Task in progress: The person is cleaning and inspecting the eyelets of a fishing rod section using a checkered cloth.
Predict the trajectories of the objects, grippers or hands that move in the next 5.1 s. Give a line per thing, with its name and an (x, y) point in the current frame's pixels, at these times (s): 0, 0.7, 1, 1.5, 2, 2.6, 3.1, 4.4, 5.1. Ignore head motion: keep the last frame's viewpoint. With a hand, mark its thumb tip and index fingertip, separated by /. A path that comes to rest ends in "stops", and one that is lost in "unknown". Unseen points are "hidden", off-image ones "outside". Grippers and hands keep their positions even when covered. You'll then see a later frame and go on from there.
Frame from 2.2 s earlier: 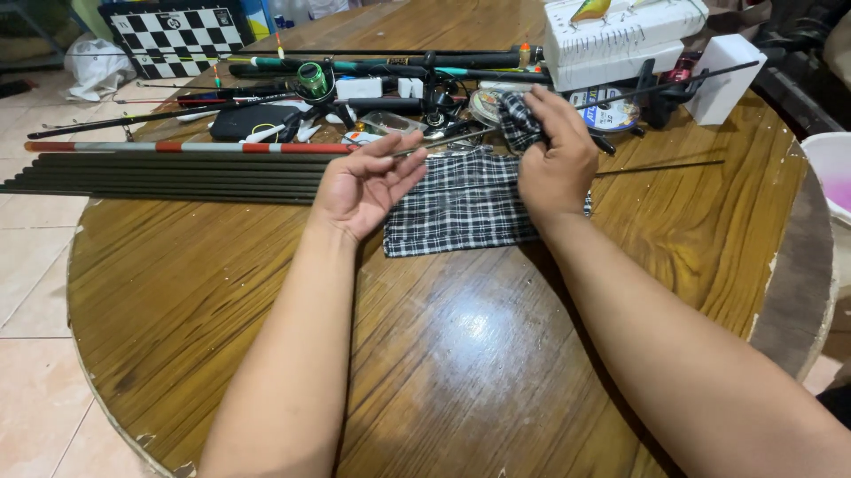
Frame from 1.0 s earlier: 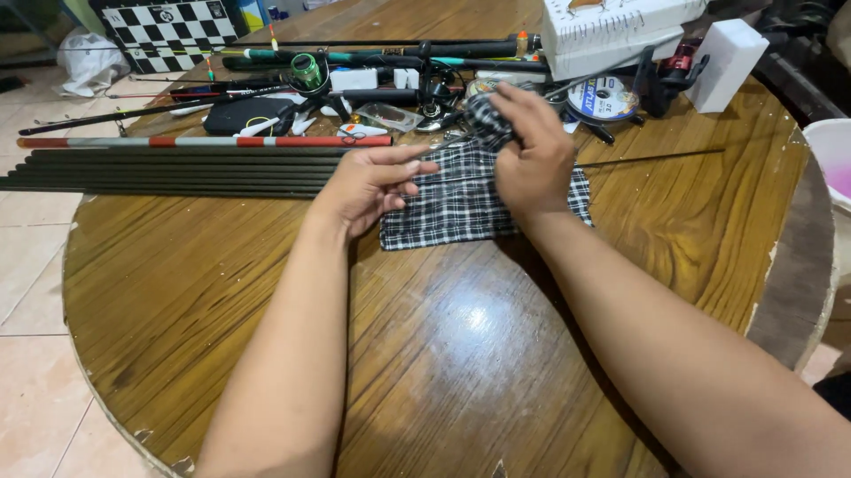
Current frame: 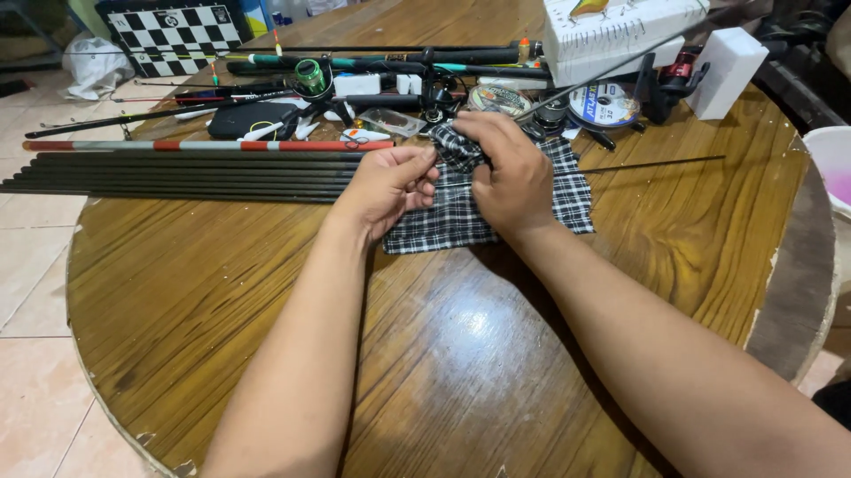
bunched checkered wiping cloth: (457, 143) (457, 144) (467, 145) (483, 141) (510, 125) (469, 144) (511, 125) (479, 139) (519, 125)
dark fishing rod section: (578, 86) (588, 116) (589, 114) (595, 130) (569, 125) (628, 122) (575, 124) (622, 126) (535, 128)
left hand: (433, 151)/(437, 156) (411, 147)/(421, 143) (422, 150)/(428, 146) (415, 146)/(412, 133) (329, 132)/(330, 116) (435, 139)/(442, 133) (348, 134)/(337, 123) (424, 130)/(438, 131) (330, 131)/(331, 125)
right hand: (496, 164)/(450, 123) (497, 168)/(447, 106) (499, 166)/(458, 122) (509, 163)/(476, 116) (540, 159)/(511, 98) (495, 173)/(463, 121) (532, 154)/(509, 100) (507, 167)/(478, 116) (541, 157)/(517, 101)

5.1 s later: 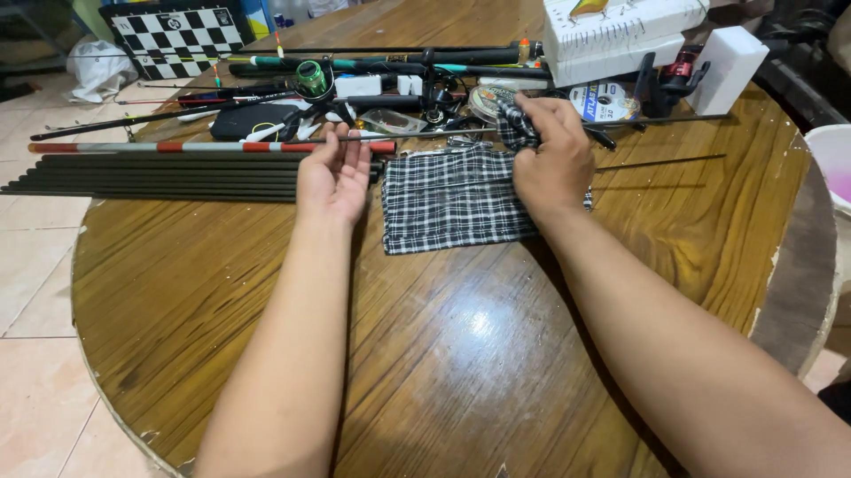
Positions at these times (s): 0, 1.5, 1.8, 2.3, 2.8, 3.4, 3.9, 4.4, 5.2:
bunched checkered wiping cloth: (516, 123) (465, 146) (481, 139) (488, 135) (511, 131) (487, 140) (511, 131) (504, 135) (519, 123)
dark fishing rod section: (532, 126) (586, 135) (549, 136) (484, 138) (466, 141) (448, 151) (393, 145) (380, 139) (296, 157)
left hand: (328, 130)/(329, 125) (439, 129)/(449, 132) (411, 131)/(409, 136) (361, 144)/(354, 136) (368, 147)/(354, 132) (459, 139)/(462, 131) (392, 142)/(384, 127) (403, 128)/(398, 125) (393, 133)/(379, 124)
right hand: (537, 155)/(514, 99) (493, 175)/(459, 123) (514, 164)/(478, 113) (518, 165)/(482, 114) (538, 152)/(507, 107) (520, 165)/(487, 114) (536, 147)/(513, 106) (533, 159)/(502, 107) (536, 155)/(526, 109)

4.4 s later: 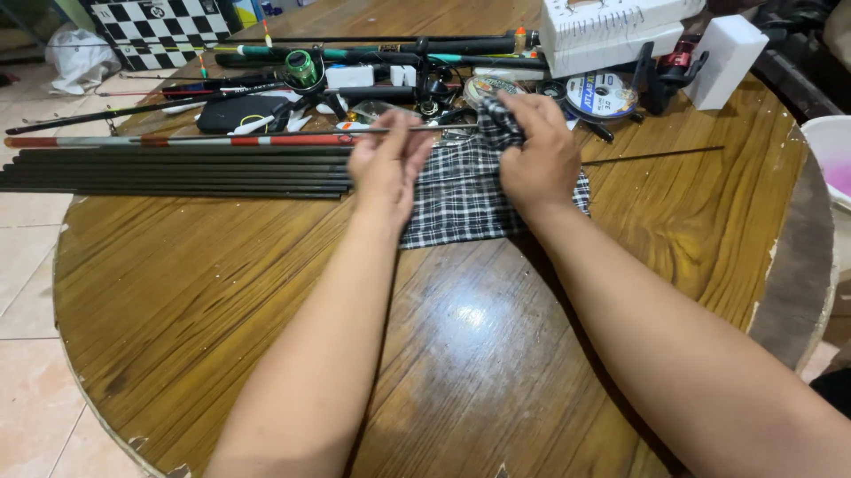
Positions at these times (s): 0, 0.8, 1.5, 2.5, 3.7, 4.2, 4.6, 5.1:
bunched checkered wiping cloth: (499, 125) (514, 113) (490, 79) (466, 106) stops
dark fishing rod section: (372, 130) (286, 149) (271, 138) (216, 142) (284, 95) (300, 87) (273, 148) (257, 144)
thin black rod tip section: (584, 162) (584, 162) (584, 162) (584, 162) (557, 75) (563, 79) (591, 107) (613, 109)
left hand: (395, 118)/(391, 116) (386, 124)/(372, 114) (385, 131)/(376, 122) (346, 119)/(361, 119) (391, 123)/(412, 131) (406, 121)/(430, 133) (363, 118)/(393, 122) (356, 120)/(385, 128)
right hand: (528, 150)/(497, 96) (531, 145)/(521, 99) (493, 150)/(513, 76) (466, 179)/(463, 172) (460, 146)/(457, 134) (467, 140)/(471, 128) (497, 122)/(503, 120) (518, 111)/(524, 116)

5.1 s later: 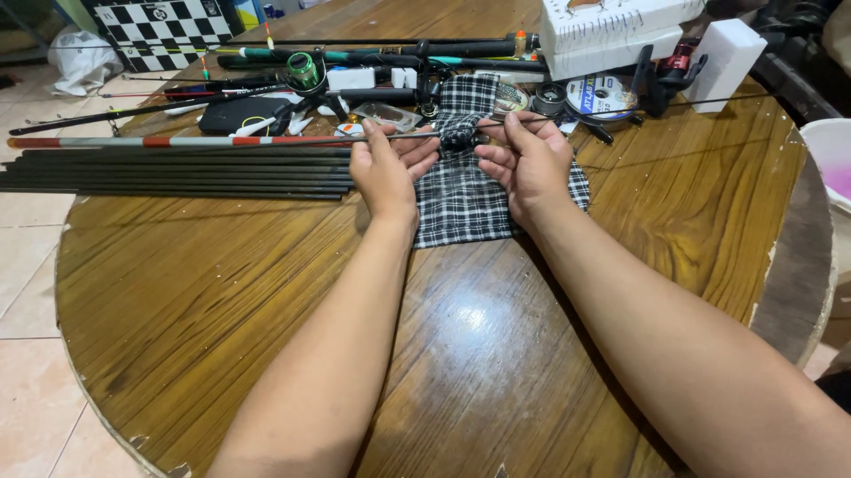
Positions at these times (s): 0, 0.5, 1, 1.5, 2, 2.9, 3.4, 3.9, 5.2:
dark fishing rod section: (259, 145) (257, 141) (259, 141) (260, 143) (261, 141) (259, 143) (256, 137) (284, 138) (287, 152)
thin black rod tip section: (612, 112) (614, 109) (613, 108) (611, 110) (611, 109) (611, 104) (605, 99) (633, 116) (583, 126)
left hand: (358, 121)/(386, 130) (359, 118)/(388, 127) (363, 118)/(390, 128) (362, 120)/(389, 130) (364, 120)/(391, 130) (371, 120)/(395, 129) (373, 121)/(398, 128) (444, 115)/(443, 124) (435, 122)/(443, 134)
right hand: (517, 113)/(523, 118) (517, 113)/(523, 118) (515, 114)/(521, 118) (514, 115)/(520, 119) (513, 116)/(519, 120) (516, 113)/(521, 119) (521, 110)/(524, 118) (493, 114)/(498, 125) (499, 118)/(498, 139)

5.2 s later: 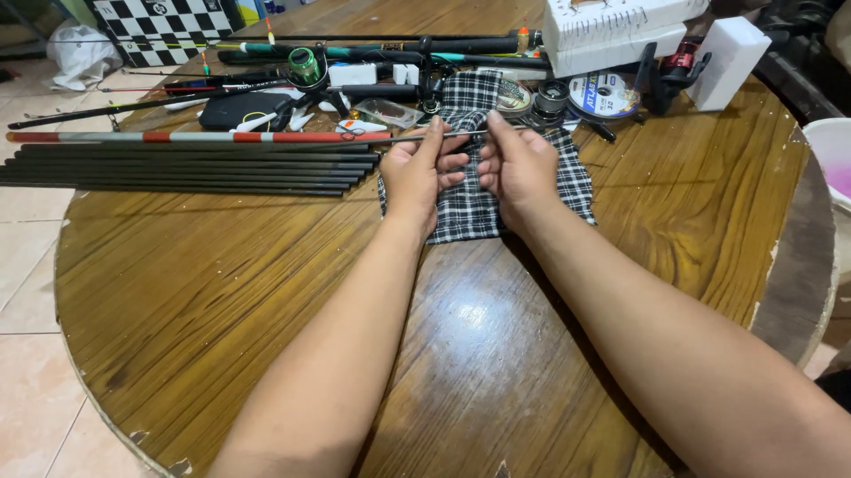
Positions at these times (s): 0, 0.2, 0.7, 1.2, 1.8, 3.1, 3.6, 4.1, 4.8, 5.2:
dark fishing rod section: (286, 147) (285, 150) (276, 149) (274, 150) (277, 146) (259, 117) (257, 116) (254, 122) (256, 118) (254, 113)
thin black rod tip section: (585, 122) (579, 122) (534, 122) (505, 123) (491, 129) (488, 144) (484, 145) hidden hidden hidden
left hand: (435, 118)/(444, 130) (429, 118)/(438, 129) (430, 116)/(439, 128) (426, 113)/(438, 124) (425, 115)/(435, 126) (411, 115)/(423, 128) stops
right hand: (500, 114)/(499, 135) (529, 104)/(516, 122) (526, 100)/(512, 127) (526, 106)/(526, 124) (516, 103)/(508, 134) (461, 150)/(476, 137) (472, 148)/(480, 139) (465, 141)/(474, 140) stops

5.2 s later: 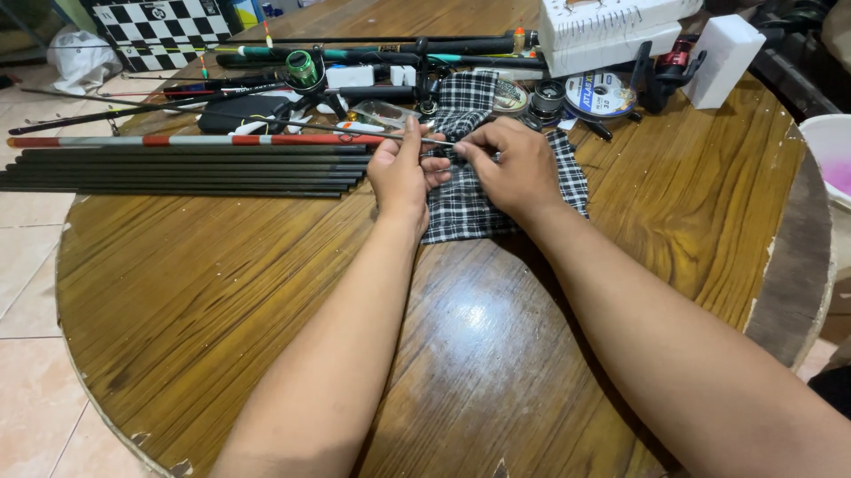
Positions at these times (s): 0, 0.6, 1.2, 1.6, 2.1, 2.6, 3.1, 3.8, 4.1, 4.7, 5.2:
dark fishing rod section: (253, 118) (249, 131) (248, 139) (252, 143) (267, 155) (267, 152) (257, 141) (271, 112) (253, 122) (315, 89) (336, 73)
left hand: (405, 119)/(419, 132) (415, 117)/(425, 133) (423, 118)/(429, 132) (442, 125)/(434, 131) (438, 125)/(430, 131) (438, 126)/(429, 132) (431, 125)/(435, 133) (438, 130)/(445, 136) (431, 126)/(432, 126) (442, 128)/(444, 143) (442, 130)/(445, 152)
right hand: (464, 150)/(467, 145) (468, 143)/(470, 138) (469, 145)/(478, 138) (468, 140)/(476, 139) (478, 146)/(476, 131) (475, 153)/(470, 133) (476, 151)/(468, 134) (496, 140)/(490, 128) (487, 142)/(480, 129) (477, 149)/(474, 136) (475, 158)/(470, 143)

